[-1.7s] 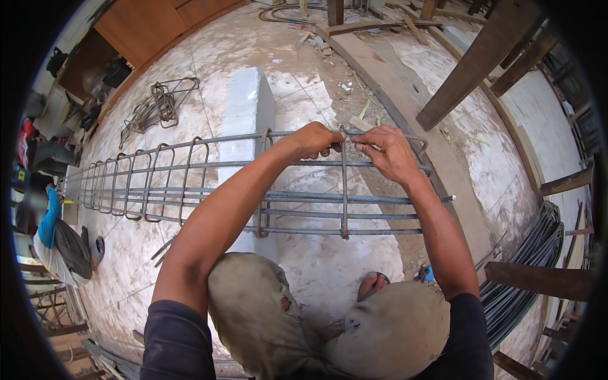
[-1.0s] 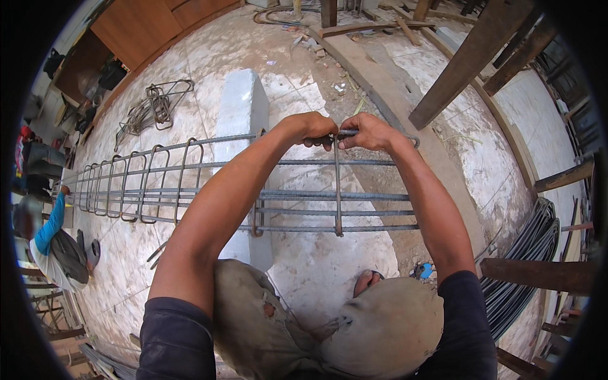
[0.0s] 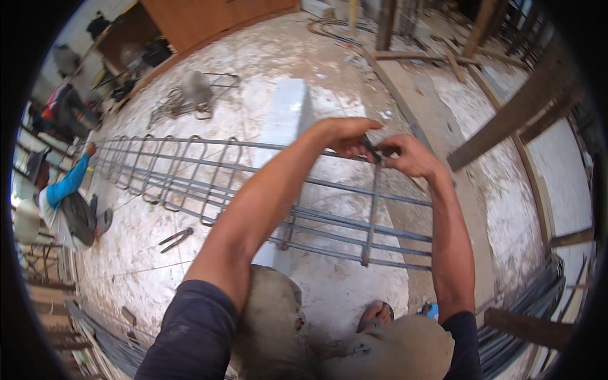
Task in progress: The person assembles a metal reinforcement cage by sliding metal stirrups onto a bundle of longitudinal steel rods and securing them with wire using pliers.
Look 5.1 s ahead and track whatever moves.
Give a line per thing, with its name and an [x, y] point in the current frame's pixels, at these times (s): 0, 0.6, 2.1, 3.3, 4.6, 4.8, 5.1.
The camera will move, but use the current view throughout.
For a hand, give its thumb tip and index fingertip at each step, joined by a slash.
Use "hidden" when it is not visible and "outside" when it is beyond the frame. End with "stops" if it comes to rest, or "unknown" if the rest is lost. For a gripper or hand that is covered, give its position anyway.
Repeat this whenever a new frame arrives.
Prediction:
small coil of tie wire: [367, 147] [392, 146] [392, 137] [389, 130] [378, 130] [388, 130] [398, 134]
left hand: [378, 126]/[368, 162] [382, 170]/[380, 160] [376, 163]/[376, 160] [381, 163]/[379, 163] [375, 162]/[369, 153] [383, 164]/[375, 153] [384, 157]/[377, 156]
right hand: [382, 166]/[377, 152] [400, 153]/[400, 152] [386, 156]/[392, 134] [383, 147]/[383, 117] [370, 142]/[374, 127] [378, 141]/[385, 129] [389, 145]/[401, 134]

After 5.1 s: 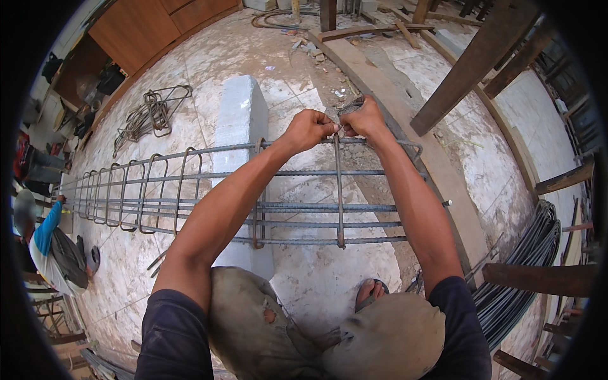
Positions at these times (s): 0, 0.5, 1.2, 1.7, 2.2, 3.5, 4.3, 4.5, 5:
black long-handled pliers: [415, 284] [415, 284] [415, 284] [415, 284] [415, 284] [415, 284] [434, 296] [479, 273] [434, 163]
left hand: [340, 130]/[334, 132] [341, 127]/[337, 130] [332, 131]/[330, 135] [341, 133]/[339, 134] [330, 133]/[329, 133] [321, 91]/[319, 86] [454, 286]/[460, 240] [474, 229]/[453, 238] [439, 117]/[442, 99]
right hand: [343, 118]/[355, 104] [342, 111]/[359, 87] [330, 142]/[335, 138] [340, 144]/[344, 133] [455, 255]/[455, 250] [403, 295]/[415, 281] [447, 308]/[442, 289] [472, 280]/[470, 272] [504, 168]/[516, 119]

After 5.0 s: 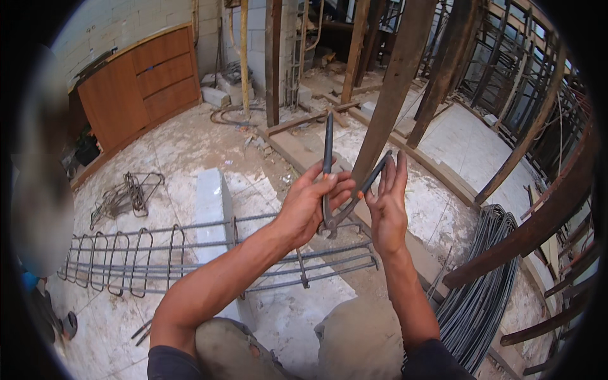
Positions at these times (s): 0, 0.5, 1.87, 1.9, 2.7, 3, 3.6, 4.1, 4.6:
black long-handled pliers: [340, 198] [311, 177] [310, 182] [311, 182] [294, 178] [287, 182] [285, 186] stops
left hand: [338, 174]/[342, 164] [310, 156]/[305, 133] [289, 212]/[289, 209] [289, 212]/[288, 210] [276, 169]/[263, 167] [300, 143]/[277, 142] [280, 148]/[290, 156] [281, 224]/[286, 209] [288, 224]/[288, 218]
right hand: [377, 185]/[381, 157] [340, 137]/[303, 144] [317, 157]/[311, 166] [317, 157]/[311, 166] [288, 156]/[289, 164] [279, 159]/[285, 163] [270, 180]/[274, 180] [276, 183]/[282, 182] [278, 182]/[284, 182]

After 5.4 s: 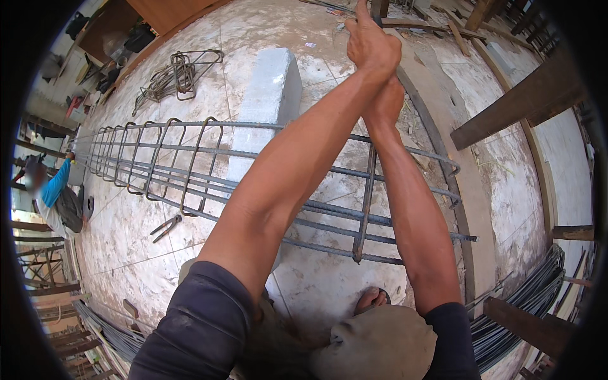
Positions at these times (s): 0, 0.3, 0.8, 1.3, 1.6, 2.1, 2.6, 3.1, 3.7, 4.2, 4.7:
black long-handled pliers: [377, 76] [370, 79] [370, 86] [391, 67] [399, 55] [390, 80] [388, 80] stops
steel rebar cage: [261, 185] [261, 185] [261, 185] [261, 185] [261, 185] [261, 185] [261, 176] [255, 181] [257, 180] [252, 171] [250, 177]
left hand: [382, 33]/outside [378, 28]/[368, 7] [368, 1]/[381, 24] [399, 48]/[355, 18] [406, 44]/[372, 17] [246, 27]/[242, 25] [285, 173]/[276, 160] [285, 176]/[279, 165] [287, 173]/[282, 163] [274, 169]/[269, 159] [274, 173]/[267, 161]
right hand: [346, 73]/[367, 62] [348, 77]/[360, 79] [345, 75]/[354, 84] [365, 74]/[370, 77] [382, 75]/[385, 74] [371, 70]/[375, 83] [369, 71]/[374, 82] stops

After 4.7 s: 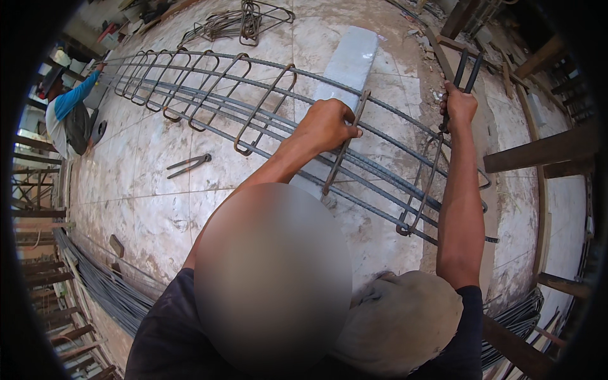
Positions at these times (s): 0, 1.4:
left hand: [356, 134]/[348, 123] [487, 75]/[461, 46]

